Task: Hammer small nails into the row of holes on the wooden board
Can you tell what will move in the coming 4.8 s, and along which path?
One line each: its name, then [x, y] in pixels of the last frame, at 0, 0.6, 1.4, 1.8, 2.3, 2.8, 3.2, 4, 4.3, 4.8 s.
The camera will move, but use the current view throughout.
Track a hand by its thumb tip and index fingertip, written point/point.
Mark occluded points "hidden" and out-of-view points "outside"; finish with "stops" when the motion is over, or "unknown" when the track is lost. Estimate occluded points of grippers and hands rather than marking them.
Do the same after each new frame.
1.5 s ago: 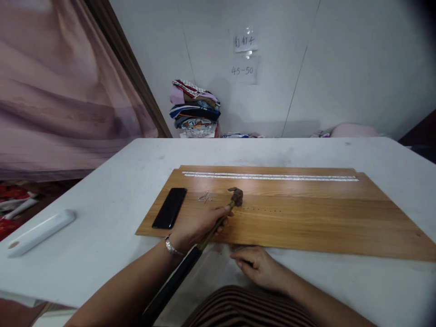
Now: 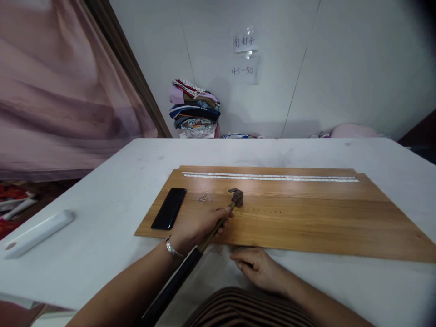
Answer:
claw hammer with yellow and black handle: [202, 248] [201, 248] [201, 247] [201, 247] [201, 247] [201, 248] [201, 249] [200, 245] [200, 238] [204, 232]
left hand: [233, 207]/[233, 217] [232, 206]/[233, 216] [231, 206]/[233, 215] [231, 207]/[233, 215] [231, 206]/[232, 215] [231, 206]/[233, 216] [232, 208]/[233, 217] [230, 203]/[232, 212] [231, 196]/[231, 206] [230, 189]/[233, 199]

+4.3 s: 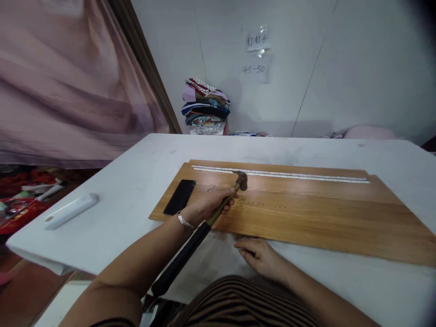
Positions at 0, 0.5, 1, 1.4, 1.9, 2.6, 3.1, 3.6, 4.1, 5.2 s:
claw hammer with yellow and black handle: [208, 223] [211, 218] [210, 227] [213, 226] [211, 232] [221, 210] [282, 222] [290, 234] [277, 238] [268, 244]
left hand: [237, 188]/[237, 198] [236, 181]/[239, 191] [235, 189]/[238, 199] [239, 189]/[242, 199] [238, 197]/[239, 206] [237, 171]/[239, 179] [262, 181]/[263, 188] [272, 209]/[273, 207] [231, 202]/[234, 203] [238, 205]/[242, 202]
right hand: [242, 252]/[232, 249] [242, 252]/[232, 249] [240, 248]/[234, 245] [242, 246]/[236, 239] [241, 247]/[235, 242] [247, 242]/[239, 234] [284, 215]/[266, 201] [275, 223]/[268, 210] [264, 228]/[264, 224] [255, 232]/[256, 223]

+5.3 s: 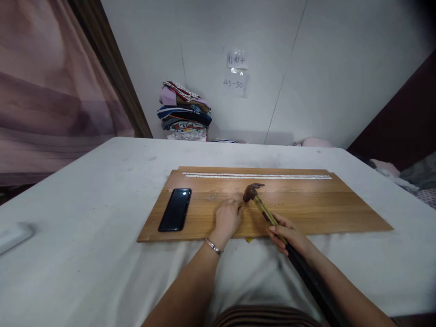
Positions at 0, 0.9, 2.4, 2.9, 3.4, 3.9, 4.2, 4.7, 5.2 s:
claw hammer with yellow and black handle: [282, 237] [284, 239] [285, 234] [283, 234] [287, 224] [287, 231] stops
right hand: [269, 228]/[265, 220] [273, 231]/[267, 221] [274, 227]/[264, 221] [272, 227]/[261, 220] [276, 219]/[265, 213] [276, 229]/[267, 223] stops

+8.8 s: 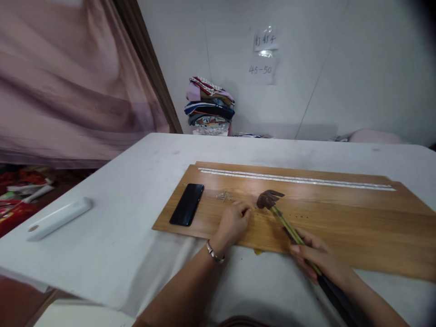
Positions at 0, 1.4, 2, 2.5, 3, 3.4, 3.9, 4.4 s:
left hand: [248, 209]/[250, 215] [221, 205]/[223, 207] [222, 209]/[227, 207] [233, 206]/[235, 207] [246, 210]/[249, 212] [246, 209]/[250, 210] [240, 205]/[243, 201] [228, 199]/[230, 200]

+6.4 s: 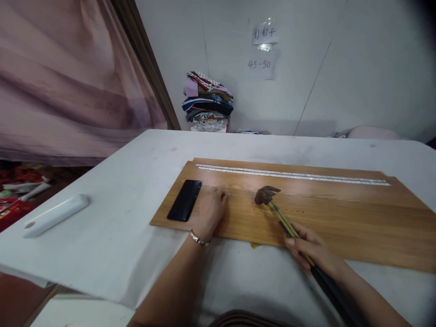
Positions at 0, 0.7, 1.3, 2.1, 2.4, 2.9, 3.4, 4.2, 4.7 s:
left hand: [225, 195]/[225, 197] [219, 195]/[219, 197] [219, 199]/[219, 202] [218, 203]/[223, 197] [217, 202]/[225, 194] [223, 196]/[226, 195] [231, 198]/[232, 200] [236, 200]/[237, 202] [238, 201]/[238, 204]

